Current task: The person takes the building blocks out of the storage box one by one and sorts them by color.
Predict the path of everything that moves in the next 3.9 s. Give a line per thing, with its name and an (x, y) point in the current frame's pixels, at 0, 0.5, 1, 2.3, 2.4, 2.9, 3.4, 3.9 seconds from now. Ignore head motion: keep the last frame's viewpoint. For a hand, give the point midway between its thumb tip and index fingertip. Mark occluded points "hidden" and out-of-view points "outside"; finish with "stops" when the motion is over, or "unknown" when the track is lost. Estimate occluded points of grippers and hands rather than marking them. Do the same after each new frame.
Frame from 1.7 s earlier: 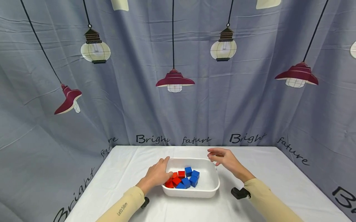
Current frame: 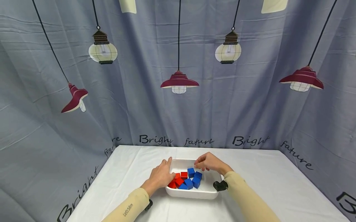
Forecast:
blue block: (199, 176) (199, 176) (194, 176) (190, 176) stops
right hand: (199, 166) (202, 173) (199, 174) stops

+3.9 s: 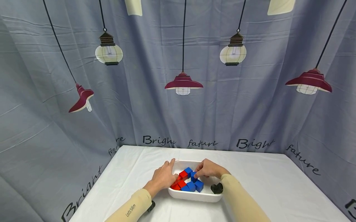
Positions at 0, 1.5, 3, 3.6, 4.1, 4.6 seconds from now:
blue block: (194, 176) (216, 159) (228, 173) stops
right hand: (199, 177) (221, 159) (233, 174) stops

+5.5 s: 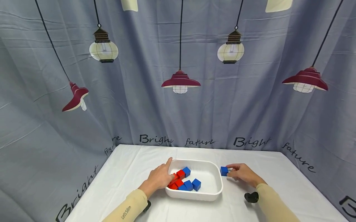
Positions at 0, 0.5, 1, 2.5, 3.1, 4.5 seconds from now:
right hand: (231, 171) (230, 164) (222, 159) (198, 166) (200, 177) (198, 178)

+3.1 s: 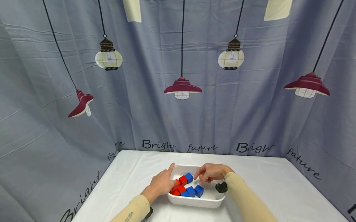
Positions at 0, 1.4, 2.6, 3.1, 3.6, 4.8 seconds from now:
blue block: (199, 191) (196, 185) (195, 185) (195, 185) (196, 184) (206, 170)
right hand: (202, 183) (200, 183) (200, 185) (200, 183) (201, 183) (210, 170)

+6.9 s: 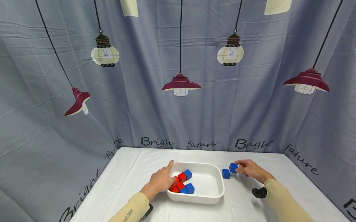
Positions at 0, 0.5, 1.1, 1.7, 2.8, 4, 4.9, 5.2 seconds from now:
right hand: (239, 167) (239, 173) (238, 174) (238, 174) (231, 163) (207, 161) (196, 169) (194, 171)

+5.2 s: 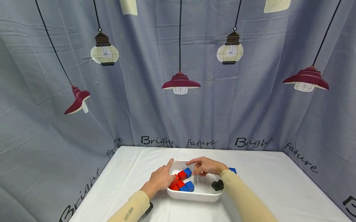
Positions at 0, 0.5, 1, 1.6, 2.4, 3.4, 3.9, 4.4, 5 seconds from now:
blue block: (187, 173) (187, 173) (189, 174) (190, 176) (199, 166) (238, 165) (242, 171) stops
right hand: (194, 170) (193, 172) (193, 173) (194, 176) (203, 168) (242, 165) (247, 171) (245, 174) (244, 174)

